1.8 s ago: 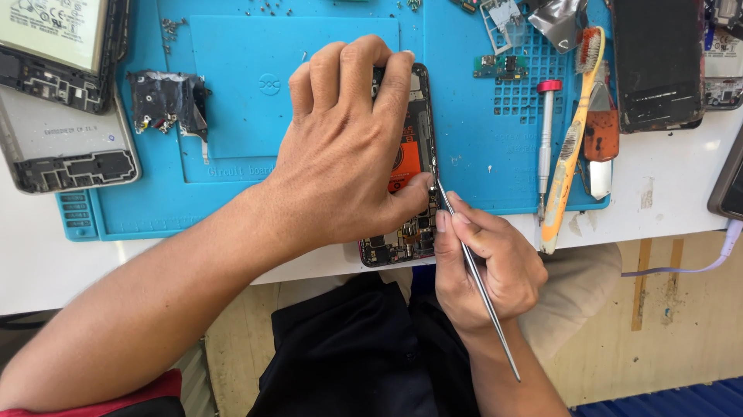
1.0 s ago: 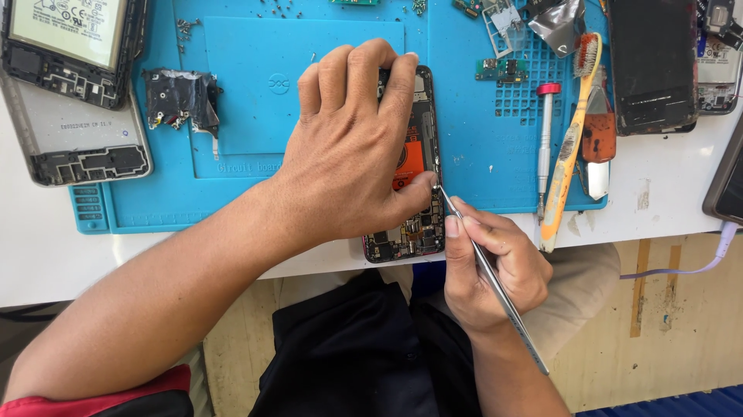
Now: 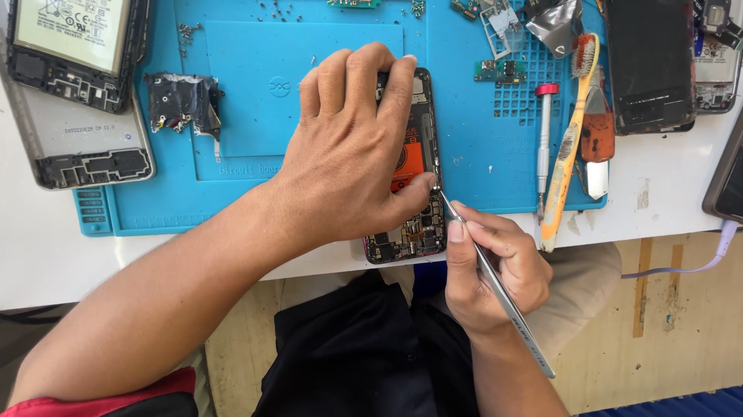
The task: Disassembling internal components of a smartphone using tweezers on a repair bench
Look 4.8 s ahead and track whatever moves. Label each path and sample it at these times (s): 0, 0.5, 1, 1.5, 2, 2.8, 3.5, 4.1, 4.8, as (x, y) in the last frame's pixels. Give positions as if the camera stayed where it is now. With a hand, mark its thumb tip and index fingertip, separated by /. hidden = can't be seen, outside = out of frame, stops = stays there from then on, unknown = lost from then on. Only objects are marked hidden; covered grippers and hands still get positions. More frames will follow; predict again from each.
metal tweezers: (497, 283) (489, 270) (470, 269) (502, 285) (493, 275) (489, 275) (495, 269) (499, 273) (515, 273)
left hand: (435, 179)/(406, 67) (437, 177)/(406, 72) (437, 176)/(408, 68) (437, 181)/(406, 69) (437, 179)/(406, 67) (438, 178)/(405, 69) (437, 180)/(405, 69) (437, 180)/(405, 67) (434, 181)/(422, 71)
right hand: (458, 223)/(470, 229) (447, 210)/(460, 218) (439, 208)/(456, 217) (471, 229)/(491, 238) (452, 214)/(465, 220) (450, 215)/(462, 221) (450, 209)/(463, 213) (451, 212)/(463, 216) (474, 215)/(488, 223)

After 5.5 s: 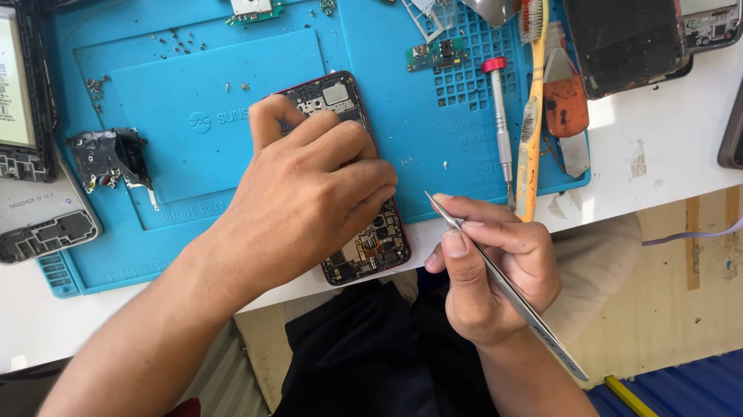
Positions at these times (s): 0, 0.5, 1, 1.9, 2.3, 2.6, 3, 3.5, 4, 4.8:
metal tweezers: (506, 285) (505, 288) (503, 287) (472, 270) (450, 275) (439, 277) (426, 282) (415, 287) (424, 285) (423, 281)
left hand: (393, 170)/(375, 188) (388, 160)/(368, 182) (361, 162)/(367, 182) (339, 138)/(315, 76) (342, 133)/(322, 82) (338, 130)/(327, 93) (337, 131)/(328, 98) (337, 131)/(329, 95) (342, 135)/(328, 93) (336, 133)/(331, 99)
right hand: (455, 236)/(475, 237) (458, 238)/(473, 239) (451, 236)/(468, 238) (410, 222)/(427, 224) (399, 220)/(421, 231) (395, 223)/(414, 234) (390, 227)/(407, 243) (381, 227)/(398, 246) (384, 227)/(404, 248) (383, 214)/(397, 233)

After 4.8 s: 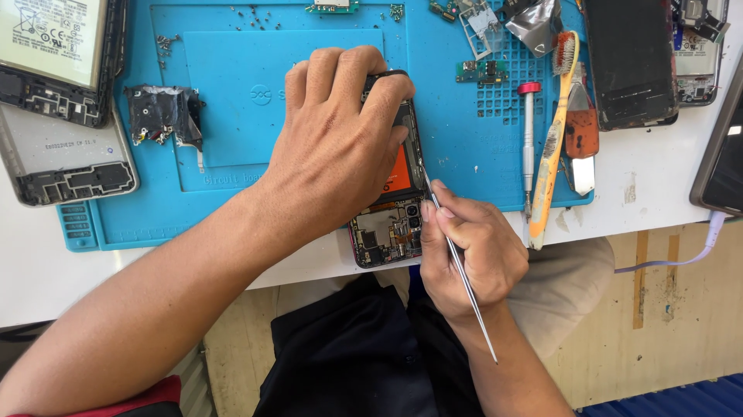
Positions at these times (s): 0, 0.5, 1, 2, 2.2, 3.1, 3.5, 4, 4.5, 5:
metal tweezers: (460, 266) (477, 267) (476, 267) (478, 263) (476, 263) (477, 267) (476, 266) (477, 258) (479, 267) (475, 263)
right hand: (427, 203)/(441, 220) (438, 211)/(455, 228) (435, 211)/(452, 225) (435, 210)/(454, 223) (434, 209)/(452, 223) (437, 210)/(454, 225) (435, 210)/(452, 224) (434, 202)/(451, 211) (435, 211)/(455, 223) (434, 207)/(450, 218)

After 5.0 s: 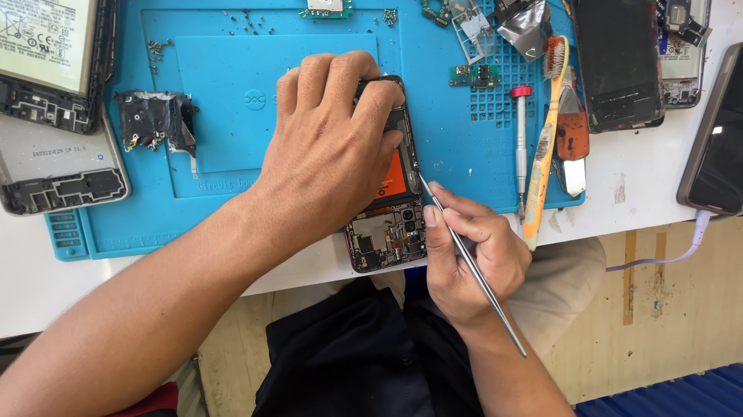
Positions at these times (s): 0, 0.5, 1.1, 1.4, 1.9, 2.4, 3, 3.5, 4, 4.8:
metal tweezers: (471, 264) (478, 266) (475, 266) (471, 264) (465, 259) (513, 228) (501, 240) (480, 238) (490, 252) (496, 248)
right hand: (430, 209)/(446, 220) (437, 212)/(455, 224) (433, 209)/(451, 224) (431, 208)/(449, 220) (424, 201)/(443, 210) (446, 185)/(464, 189) (441, 196)/(462, 200) (430, 187)/(445, 191) (436, 199)/(455, 206) (441, 200)/(458, 203)

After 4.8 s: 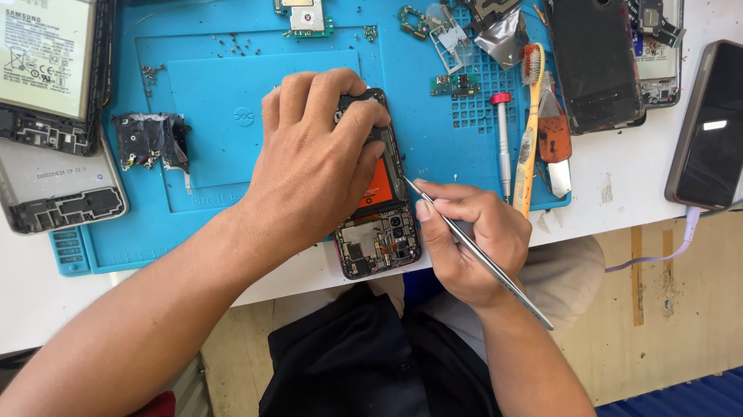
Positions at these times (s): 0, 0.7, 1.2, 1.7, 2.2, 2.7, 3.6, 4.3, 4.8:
metal tweezers: (477, 251) (480, 245) (455, 241) (472, 247) (466, 239) (471, 243) (473, 243) (471, 240) (471, 236)
right hand: (423, 207)/(439, 209) (429, 201)/(449, 205) (411, 193)/(425, 195) (417, 202)/(435, 204) (416, 193)/(432, 194) (417, 196)/(433, 199) (417, 196)/(434, 199) (414, 193)/(432, 196) (416, 191)/(432, 190)

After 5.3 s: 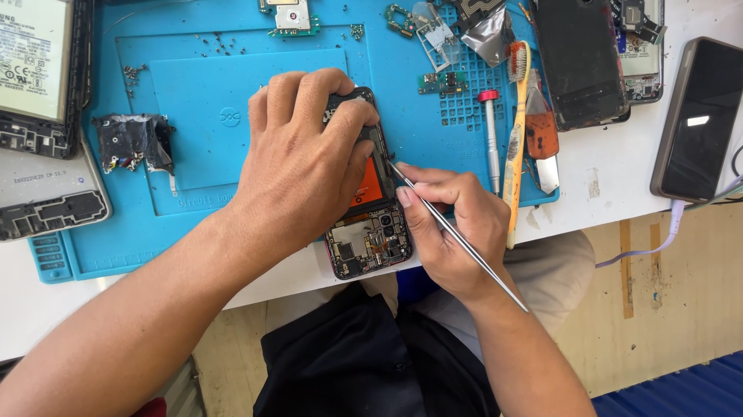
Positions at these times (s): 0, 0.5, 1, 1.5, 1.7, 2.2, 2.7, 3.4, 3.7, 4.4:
metal tweezers: (459, 236) (458, 230) (458, 237) (449, 233) (458, 237) (451, 229) (491, 230) (502, 248) stops
left hand: (364, 141)/(363, 120) (367, 142)/(364, 121) (367, 143)/(363, 122) (365, 144)/(362, 122) (366, 145)/(361, 121) (366, 144)/(366, 122) (394, 163)/(391, 147) (397, 142)/(367, 139) (399, 133)/(376, 131) (403, 188)/(386, 198)
right hand: (403, 193)/(421, 193) (404, 189)/(418, 187) (402, 195)/(418, 194) (398, 187)/(413, 185) (404, 193)/(422, 195) (399, 184)/(413, 182) (438, 186)/(454, 192) (460, 202)/(473, 205) stops

